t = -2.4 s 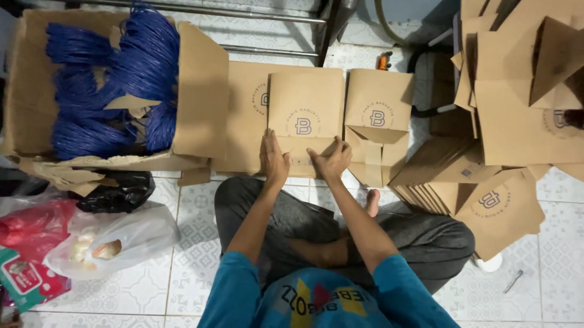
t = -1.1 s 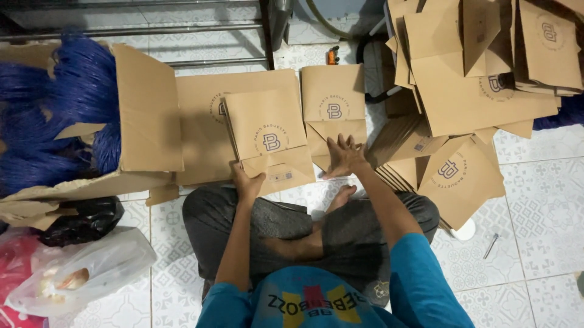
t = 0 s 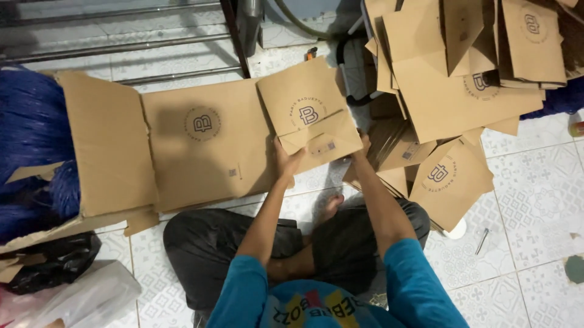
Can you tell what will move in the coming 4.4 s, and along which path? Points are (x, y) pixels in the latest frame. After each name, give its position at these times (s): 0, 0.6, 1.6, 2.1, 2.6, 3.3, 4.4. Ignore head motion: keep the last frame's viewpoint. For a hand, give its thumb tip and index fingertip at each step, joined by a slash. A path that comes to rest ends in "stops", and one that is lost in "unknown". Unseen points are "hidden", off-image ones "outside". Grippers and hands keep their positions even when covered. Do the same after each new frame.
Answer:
small folded brown paper bag: (308, 114) (308, 109) (311, 97) (315, 104) (314, 95) (316, 99) (318, 108)
left hand: (307, 144)/(277, 130) (301, 141)/(272, 130) (304, 129)/(294, 131) (305, 139)/(292, 132) (306, 125)/(278, 129) (302, 131)/(273, 131) (309, 145)/(294, 122)
right hand: (357, 130)/(358, 130) (352, 128)/(361, 116) (322, 160)/(331, 139) (326, 154)/(326, 146) (324, 143)/(330, 138) (326, 155)/(333, 143) (338, 162)/(336, 143)

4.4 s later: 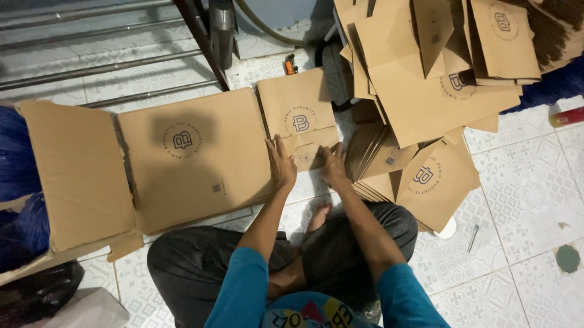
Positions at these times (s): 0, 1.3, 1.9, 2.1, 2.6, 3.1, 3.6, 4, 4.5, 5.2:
small folded brown paper bag: (299, 120) (296, 135) (298, 138) (297, 143) (291, 145) stops
large brown paper bag with logo: (194, 160) (194, 160) (194, 160) (194, 160) (194, 160) (196, 168) (183, 179) (200, 161) (282, 199) (227, 186)
left hand: (294, 157)/(277, 135) (296, 178)/(297, 162) (295, 176)/(293, 167) (296, 189)/(293, 181) (186, 195)/(165, 182) (189, 195)/(169, 192) (186, 198)/(156, 196) (189, 179)/(171, 179) (212, 190)/(197, 173) (170, 192)/(151, 194)
right hand: (325, 172)/(322, 152) (309, 168)/(306, 155) (298, 184)/(301, 158) (299, 182)/(300, 158) (276, 172)/(280, 160) (276, 166)/(284, 154) (263, 151)/(264, 151) (301, 150)/(302, 155) (381, 178)/(375, 180) (349, 154)/(365, 146)

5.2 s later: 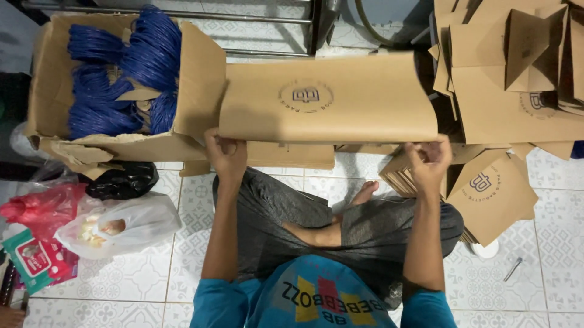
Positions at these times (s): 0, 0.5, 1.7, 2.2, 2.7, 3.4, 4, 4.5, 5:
large brown paper bag with logo: (324, 100) (300, 124) (286, 143) (293, 155) (324, 169) (323, 168) (304, 174) (280, 200) (268, 209)
left hand: (239, 136)/(224, 131) (242, 161)/(226, 162) (287, 175)/(294, 172) (278, 184)/(289, 182) (307, 187)/(314, 188) (265, 191)/(272, 184) (246, 195)/(233, 168) (270, 196)/(267, 199) (244, 206)/(241, 208)
right hand: (405, 143)/(423, 138) (363, 151)/(378, 142) (296, 175)/(294, 173) (377, 189)/(376, 180) (319, 190)/(319, 191) (395, 208)/(381, 205) (397, 201)/(388, 198) (360, 200)/(363, 192) (315, 213)/(309, 211)

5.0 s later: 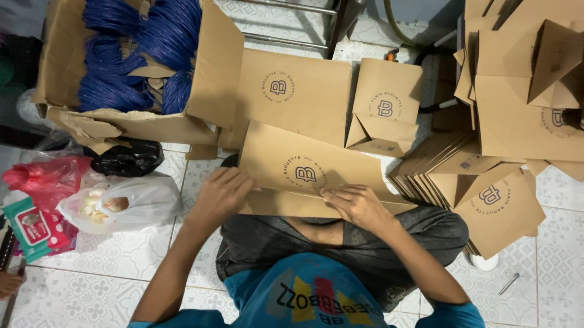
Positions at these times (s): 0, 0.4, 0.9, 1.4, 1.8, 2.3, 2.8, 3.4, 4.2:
large brown paper bag with logo: (315, 175) (324, 157) (325, 131) (296, 182) (282, 185) (334, 91) (310, 136) (304, 136) (311, 132)
left hand: (255, 186)/(252, 188) (247, 171)/(228, 177) (295, 166)/(290, 153) (269, 197)/(267, 186) (249, 196)/(242, 182) (262, 165)/(244, 152) (254, 149)/(243, 142) (250, 169)/(242, 154) (302, 171)/(304, 151)
right hand: (326, 200)/(320, 197) (367, 174)/(361, 169) (298, 209)/(293, 201) (307, 153)/(315, 143) (313, 152)/(322, 143) (382, 115)/(395, 102) (313, 180)/(310, 165) (370, 166)/(373, 159) (356, 172)/(366, 154)

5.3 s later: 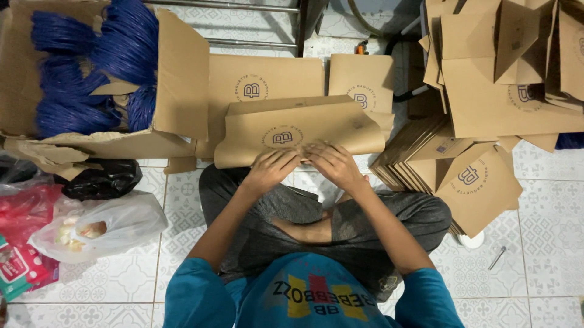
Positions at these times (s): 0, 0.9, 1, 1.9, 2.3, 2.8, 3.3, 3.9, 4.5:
large brown paper bag with logo: (297, 132) (293, 134) (295, 132) (304, 126) (323, 98) (315, 148) (307, 148) (302, 135) (303, 97)
left hand: (298, 163)/(300, 158) (290, 161)/(297, 159) (283, 161)/(289, 158) (239, 145)/(224, 129) (257, 141)/(242, 120) (284, 156)/(291, 153) (283, 171)/(289, 164) (268, 143)/(254, 131) (276, 105)/(261, 78)
right hand: (306, 160)/(306, 155) (366, 159)/(359, 153) (368, 161)/(363, 152) (320, 148)/(318, 146) (406, 121)/(402, 117) (368, 139)/(349, 137) (336, 147)/(346, 127) (342, 131)/(348, 118) (320, 110)/(324, 108)

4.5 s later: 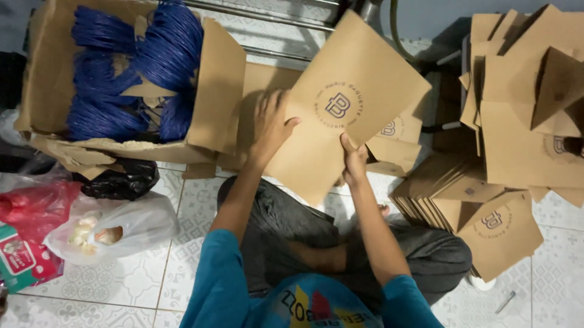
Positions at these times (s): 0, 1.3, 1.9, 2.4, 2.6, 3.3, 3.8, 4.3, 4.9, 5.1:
large brown paper bag with logo: (328, 114) (292, 121) (285, 130) (283, 128) (286, 129) (288, 122) (341, 63) (341, 69) (354, 61) (370, 71)
left hand: (300, 119)/(289, 90) (295, 128)/(296, 108) (264, 128)/(246, 105) (252, 115)/(227, 101) (252, 116)/(236, 103) (286, 152)/(286, 137) (314, 128)/(295, 95) (347, 118)/(343, 83) (373, 96)/(360, 62) (367, 110)/(375, 79)
right hand: (343, 130)/(347, 127) (279, 111)/(279, 100) (314, 118)/(329, 107) (316, 115)/(334, 105) (296, 118)/(312, 101) (278, 95)/(278, 87) (355, 101)/(367, 102) (344, 114)/(356, 83) (381, 99)/(367, 57) (391, 106)/(369, 63)

